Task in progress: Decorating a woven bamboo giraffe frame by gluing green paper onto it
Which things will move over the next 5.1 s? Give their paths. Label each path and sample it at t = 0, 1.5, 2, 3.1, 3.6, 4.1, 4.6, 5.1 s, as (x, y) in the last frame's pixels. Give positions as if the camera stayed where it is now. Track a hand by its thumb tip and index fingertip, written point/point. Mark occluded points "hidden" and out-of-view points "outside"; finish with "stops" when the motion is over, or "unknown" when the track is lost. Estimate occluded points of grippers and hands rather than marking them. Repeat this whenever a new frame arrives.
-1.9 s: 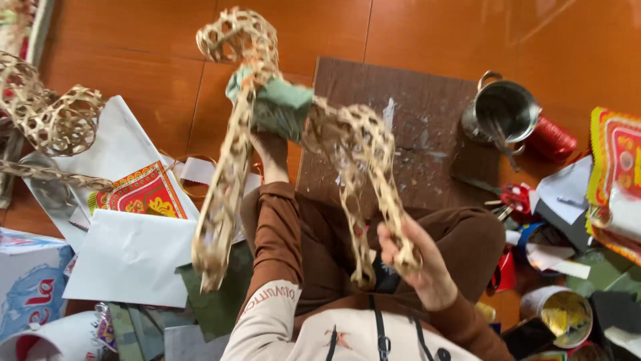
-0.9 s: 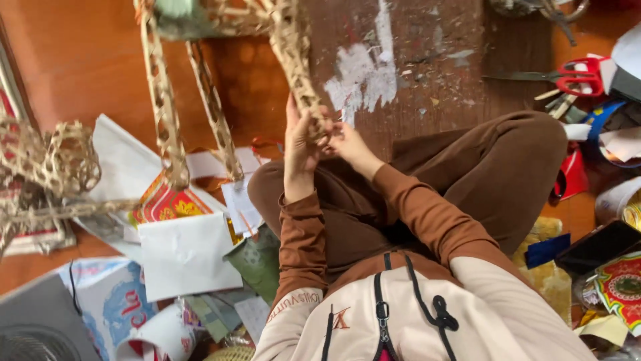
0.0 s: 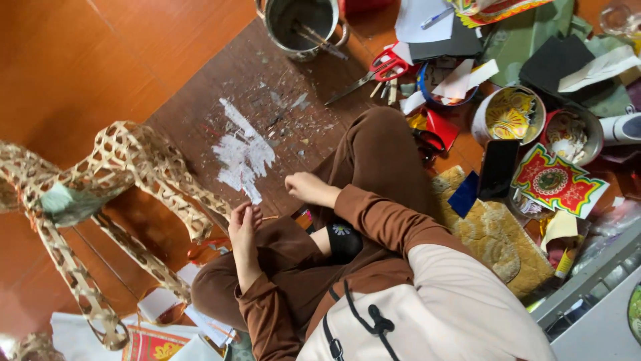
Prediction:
stack of green cartoon-print paper: hidden (603, 67) (311, 108) (274, 146) (252, 157) (251, 179) stops
large green patterned paper sheet: hidden hidden hidden (264, 130) (245, 124) (198, 297) outside outside
left hand: (247, 207)/(247, 201) (274, 206)/(274, 199) (271, 167)/(280, 162) (260, 177)/(263, 172) (252, 176)/(234, 173) (209, 343)/(198, 339) outside outside
right hand: (289, 192)/(289, 188) (563, 20)/(566, 14) (294, 158)/(276, 148) (268, 171)/(264, 152) (277, 158)/(265, 146) (285, 258)/(279, 249) (277, 263)/(268, 255) (286, 250)/(278, 248)

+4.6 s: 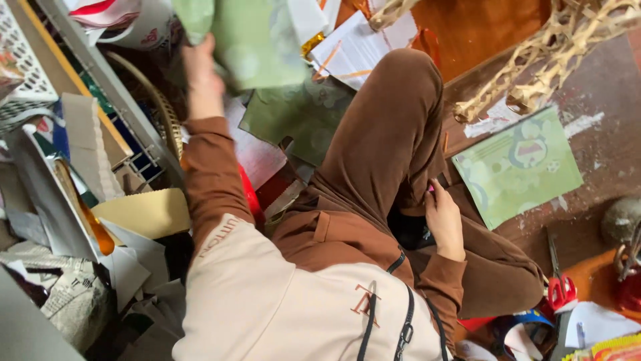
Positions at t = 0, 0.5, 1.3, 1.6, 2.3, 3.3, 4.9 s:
large green patterned paper sheet: (250, 40) (252, 117) hidden hidden hidden hidden hidden
creased green paper sheet: outside outside outside outside outside (541, 304) (541, 304)
bundle of red and yellow decorative papers: (621, 351) (621, 351) (621, 351) (621, 351) (621, 351) outside outside
left hand: (210, 36)/(212, 29) (305, 76)/(304, 84) (474, 193)/(476, 191) (525, 278)/(533, 283) (521, 351)/(534, 359) (537, 324)/(550, 330) (550, 325)/(566, 335)
right hand: (428, 195)/(433, 179) (432, 198)/(431, 184) (567, 332)/(571, 329) outside outside outside unknown

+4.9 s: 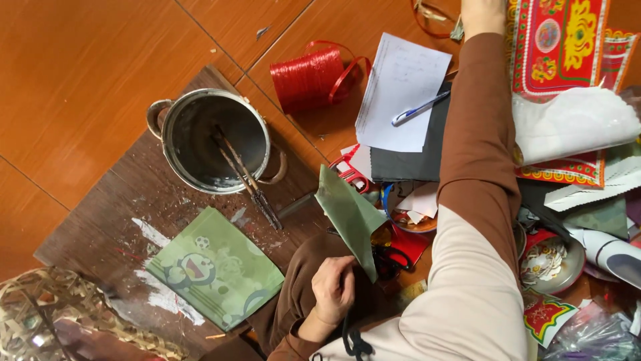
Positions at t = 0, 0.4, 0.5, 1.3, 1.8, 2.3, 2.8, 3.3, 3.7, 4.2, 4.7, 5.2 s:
creased green paper sheet: (351, 216) (351, 216) (351, 216) (351, 216) (275, 283) (255, 292) (258, 291) (239, 266) (244, 249) (245, 246) (238, 252) (234, 250)
green cartoon-print paper sheet: hidden (501, 51) (486, 130) outside outside outside outside outside hidden hidden hidden hidden
glue brush with stick handle: (246, 178) (246, 178) (246, 178) (246, 178) (246, 178) (246, 178) (246, 178) (246, 178) (246, 178) (246, 178) (254, 200) (216, 278)
left hand: (351, 270)/(354, 259) (354, 264)/(357, 255) (354, 264)/(355, 252) (241, 324)/(237, 313) (242, 341)/(234, 317) (216, 339)/(226, 314) (220, 331)/(227, 319) (239, 316)/(216, 305) (238, 295)/(209, 287) (235, 298)/(206, 293) (229, 293)/(211, 290) (230, 299)/(214, 290)

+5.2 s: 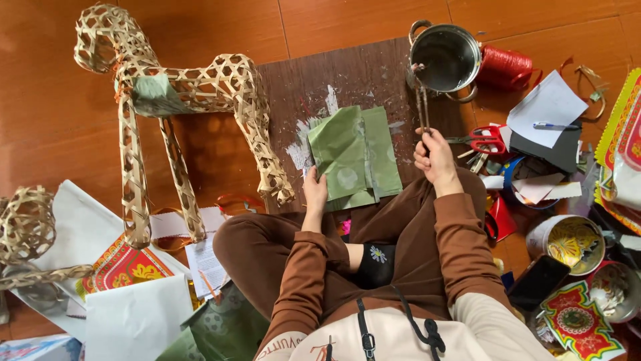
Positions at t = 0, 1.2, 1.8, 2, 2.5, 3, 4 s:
glue brush with stick handle: (422, 100) (315, 164) (373, 188) (359, 208) (365, 148) (336, 167) (436, 86)
left hand: (323, 176)/(318, 163) (329, 175)/(329, 176) (325, 181)/(326, 182) (326, 178)/(325, 181) (325, 183)/(328, 183) (325, 183)/(327, 183) (330, 169)/(329, 169)
right hand: (427, 130)/(420, 127) (351, 193)/(340, 169) (399, 224)/(397, 207) (394, 237)/(389, 216) (382, 184)/(381, 161) (368, 198)/(362, 183) (448, 93)/(432, 89)

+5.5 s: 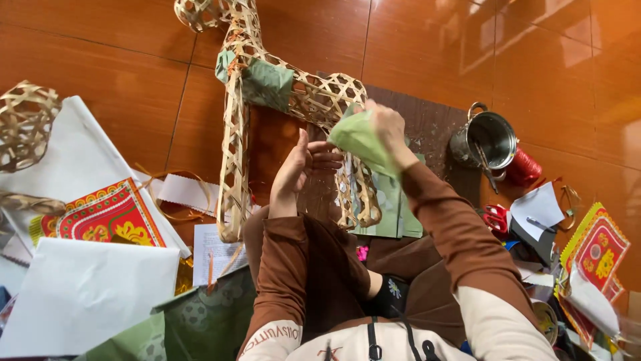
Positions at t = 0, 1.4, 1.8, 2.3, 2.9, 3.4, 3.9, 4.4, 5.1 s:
woven bamboo giraffe frame: (301, 95) (299, 95) (296, 95) (298, 98) (295, 96) (289, 94) (292, 91) (297, 90) (248, 81)
creased green paper sheet: (361, 138) (345, 151) (346, 133) (346, 147) (348, 152) (344, 141) (341, 141) (346, 135) (311, 127)
left hand: (298, 129)/(334, 143) (324, 149)/(324, 133) (346, 146)/(336, 133) (355, 147)/(337, 134) (350, 147)/(341, 138) (347, 147)/(342, 150) (326, 139)/(348, 153) (338, 140)/(333, 138) (342, 171)/(346, 163)
right hand: (353, 115)/(363, 119) (341, 134)/(370, 110) (347, 130)/(366, 122) (373, 170)/(352, 169) (353, 165)/(361, 159) (357, 141)/(357, 145) (343, 125)/(339, 107) (367, 126)/(373, 109) (343, 205)/(344, 186)

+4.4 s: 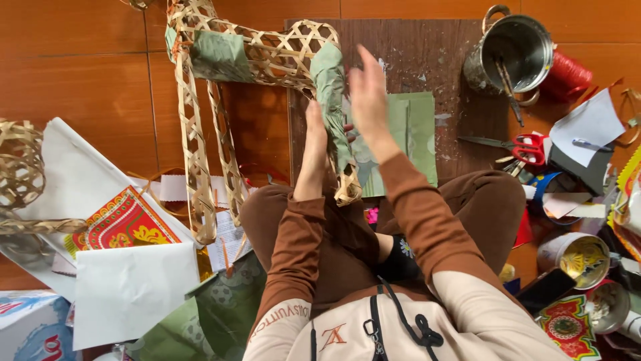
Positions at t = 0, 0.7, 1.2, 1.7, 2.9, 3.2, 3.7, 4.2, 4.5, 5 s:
woven bamboo giraffe frame: (260, 57) (207, 61) stops
creased green paper sheet: (330, 95) (281, 97) stops
green cartoon-print paper sheet: (395, 122) (395, 122) (373, 151) (382, 145) (374, 143) (371, 133) (370, 135) (366, 127) (368, 136) (368, 155)
glue brush with stick handle: (509, 90) (509, 90) (509, 90) (500, 111) (408, 159) (364, 153) (416, 180) (367, 138) (444, 145) hidden
left hand: (318, 105)/(319, 100) (325, 142)/(328, 133) (343, 178)/(334, 179) (350, 169)/(347, 169) (358, 168)/(353, 163) (350, 160)/(348, 161) (350, 162)/(347, 161) (347, 160)/(345, 161) (347, 160)/(348, 162) (359, 172)/(345, 162)
right hand: (353, 78)/(356, 53) (354, 166)/(352, 146) (384, 142)/(389, 124) (489, 140)/(496, 128) (419, 192)/(417, 167) (384, 185)/(377, 161) (420, 218)/(421, 197) (373, 162)/(371, 143) (426, 153)/(424, 152) (466, 142)/(474, 120)

